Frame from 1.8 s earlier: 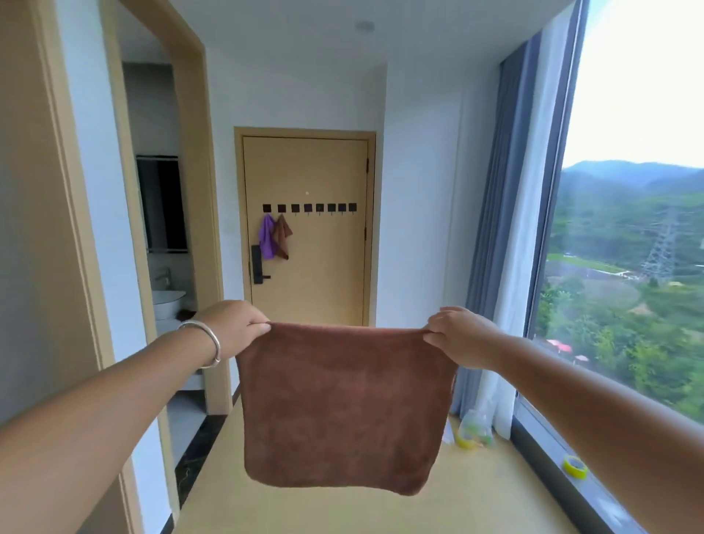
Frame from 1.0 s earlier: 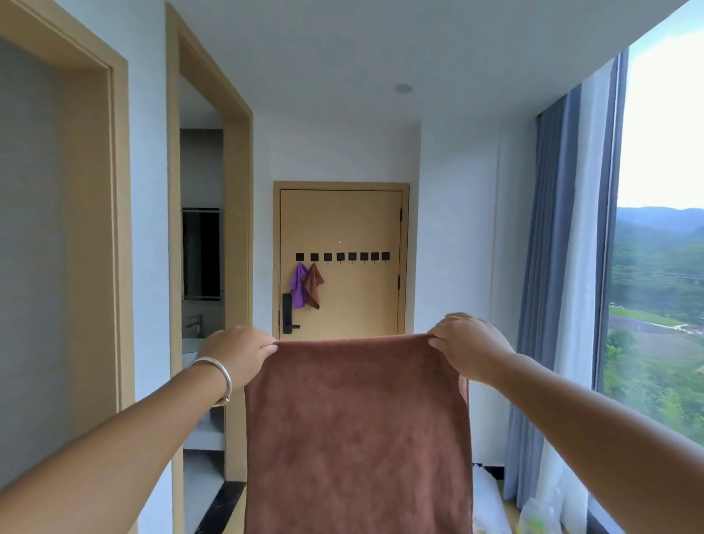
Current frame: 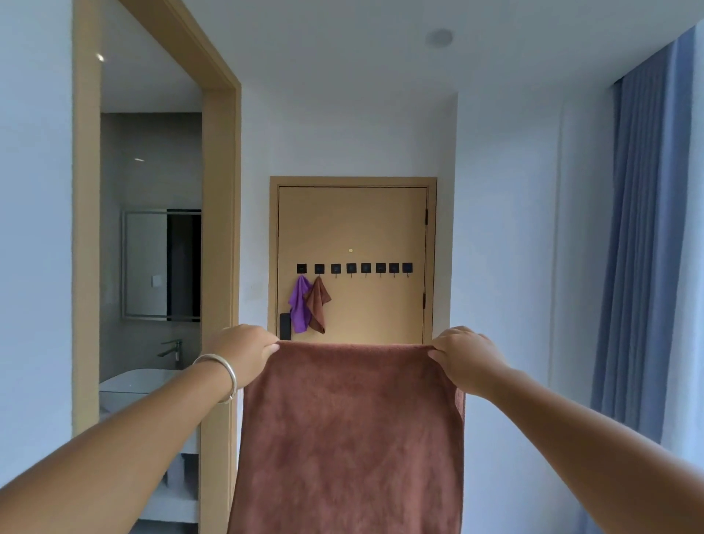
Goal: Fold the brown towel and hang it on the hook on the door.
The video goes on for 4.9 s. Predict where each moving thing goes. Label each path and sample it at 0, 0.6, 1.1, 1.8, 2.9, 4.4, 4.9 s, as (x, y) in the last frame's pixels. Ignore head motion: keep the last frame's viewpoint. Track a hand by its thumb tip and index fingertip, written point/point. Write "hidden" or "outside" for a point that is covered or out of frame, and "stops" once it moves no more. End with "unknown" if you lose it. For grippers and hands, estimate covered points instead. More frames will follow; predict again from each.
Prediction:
brown towel: (350, 440) (329, 373) (346, 339) (330, 316) (334, 300) stops
left hand: (277, 336)/(269, 358) (282, 313)/(277, 326) (311, 292)/(307, 302) (304, 286)/(303, 291) (316, 280)/(322, 276) (328, 300)/(331, 293) (319, 292)/(310, 286)
right hand: (430, 343)/(430, 355) (381, 315)/(382, 324) (383, 295)/(383, 300) (357, 285)/(359, 291) (353, 278)/(349, 279) (342, 298)/(340, 292) (344, 290)/(342, 288)

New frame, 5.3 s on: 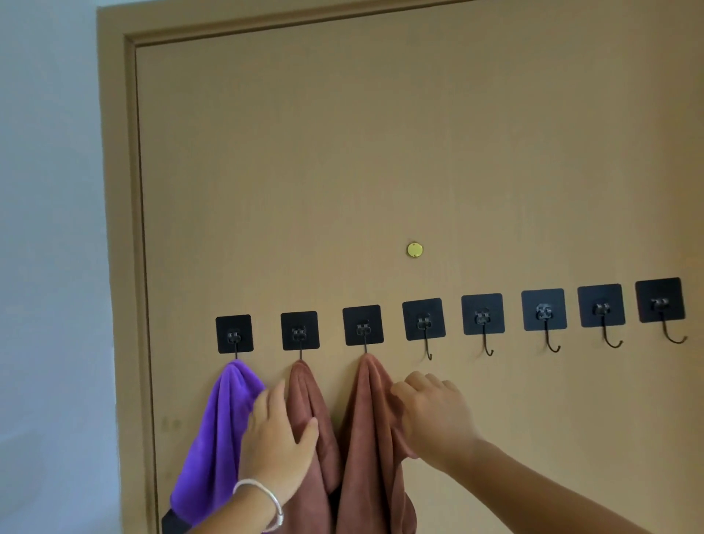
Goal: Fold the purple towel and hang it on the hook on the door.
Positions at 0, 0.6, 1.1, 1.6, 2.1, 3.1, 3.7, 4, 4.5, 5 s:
left hand: (313, 416)/(281, 376) (553, 399)/(546, 344) outside unknown
right hand: (402, 426)/(398, 412) (629, 409)/(628, 374) unknown

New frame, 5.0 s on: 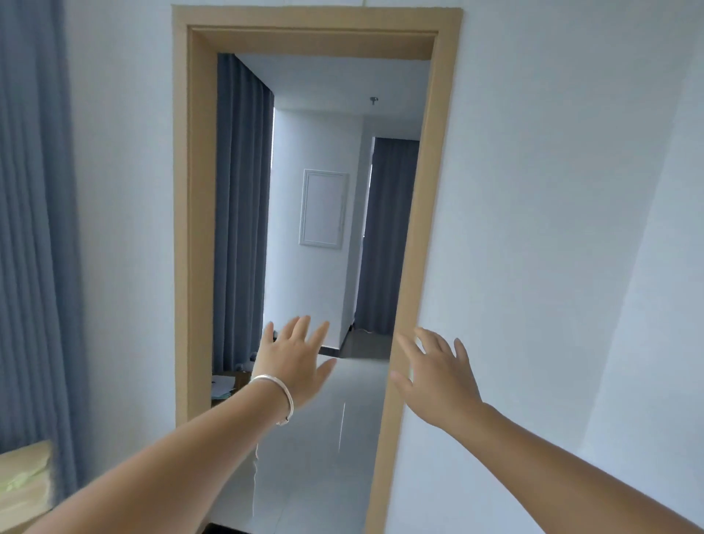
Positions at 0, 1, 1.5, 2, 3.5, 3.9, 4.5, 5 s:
left hand: (335, 352)/(328, 314) outside outside outside outside unknown
right hand: (395, 365)/(400, 329) outside outside outside outside unknown

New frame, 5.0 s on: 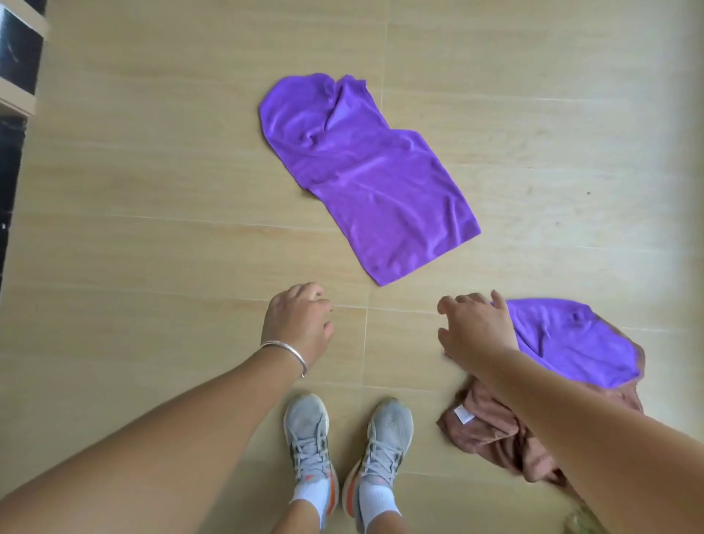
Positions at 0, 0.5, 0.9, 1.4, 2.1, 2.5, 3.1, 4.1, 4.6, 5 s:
purple towel: (365, 178) (365, 178) (371, 188) (345, 207) (268, 240) (210, 100) (192, 308) (304, 347) (317, 328) (315, 316)
left hand: (322, 337)/(325, 323) (385, 290)/(381, 278) (385, 295)/(382, 263) (317, 301)/(324, 301) (158, 229)/(157, 240) outside outside (222, 324)/(222, 331) (256, 287)/(249, 269) (285, 333)/(282, 304)
right hand: (446, 322)/(442, 307) (458, 272)/(455, 256) (477, 238)/(473, 231) (446, 278)/(446, 268) (442, 249)/(420, 235) outside (445, 420)/(442, 435) (370, 299)/(372, 303) (350, 277)/(341, 264) (345, 321)/(342, 295)

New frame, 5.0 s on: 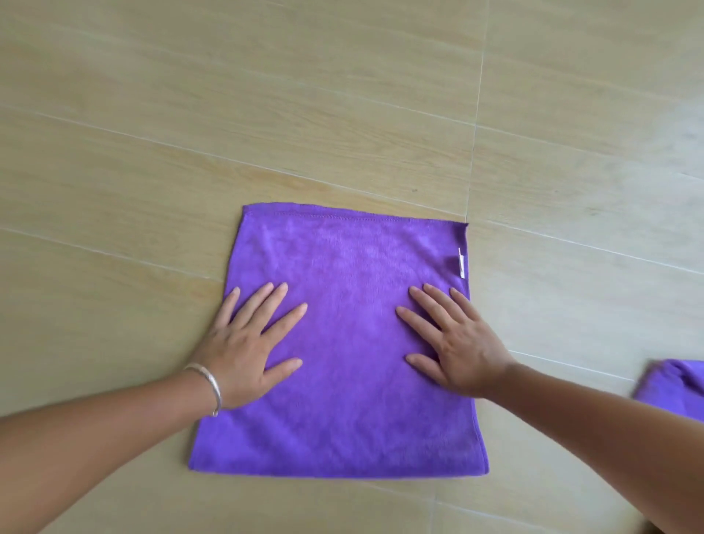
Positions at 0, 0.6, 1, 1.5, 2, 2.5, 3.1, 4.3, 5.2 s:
purple towel: (345, 344) (342, 326) (342, 317) (335, 331) hidden hidden hidden hidden hidden
left hand: (294, 360)/(297, 306) (244, 461)/(268, 402) (209, 441)/(235, 410) outside/(27, 204) unknown
right hand: (409, 354)/(405, 309) (411, 468)/(392, 399) (427, 444)/(407, 408) (692, 365)/(629, 269) unknown

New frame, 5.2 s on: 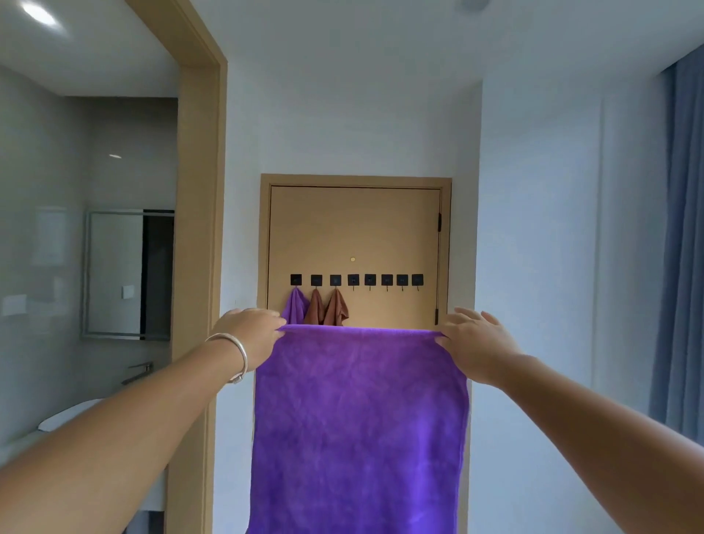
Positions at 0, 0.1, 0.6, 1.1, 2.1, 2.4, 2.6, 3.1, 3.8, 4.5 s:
purple towel: (359, 432) (356, 422) (367, 362) (365, 345) (344, 315) (348, 307) (352, 305) (353, 299) (352, 311) (355, 307)
left hand: (284, 326)/(277, 341) (288, 327)/(282, 340) (317, 304)/(313, 311) (327, 302)/(326, 303) (318, 291)/(323, 293) (319, 295)/(332, 293) (328, 296)/(339, 292) (334, 287)/(344, 280) (346, 307)/(350, 307) (351, 290)/(354, 287)
right hand: (438, 337)/(430, 332) (429, 337)/(424, 334) (411, 307)/(409, 305) (400, 305)/(398, 305) (373, 290)/(371, 295) (376, 288)/(368, 287) (372, 287)/(365, 287) (367, 283)/(364, 281) (358, 310)/(357, 302) (372, 299)/(369, 297)

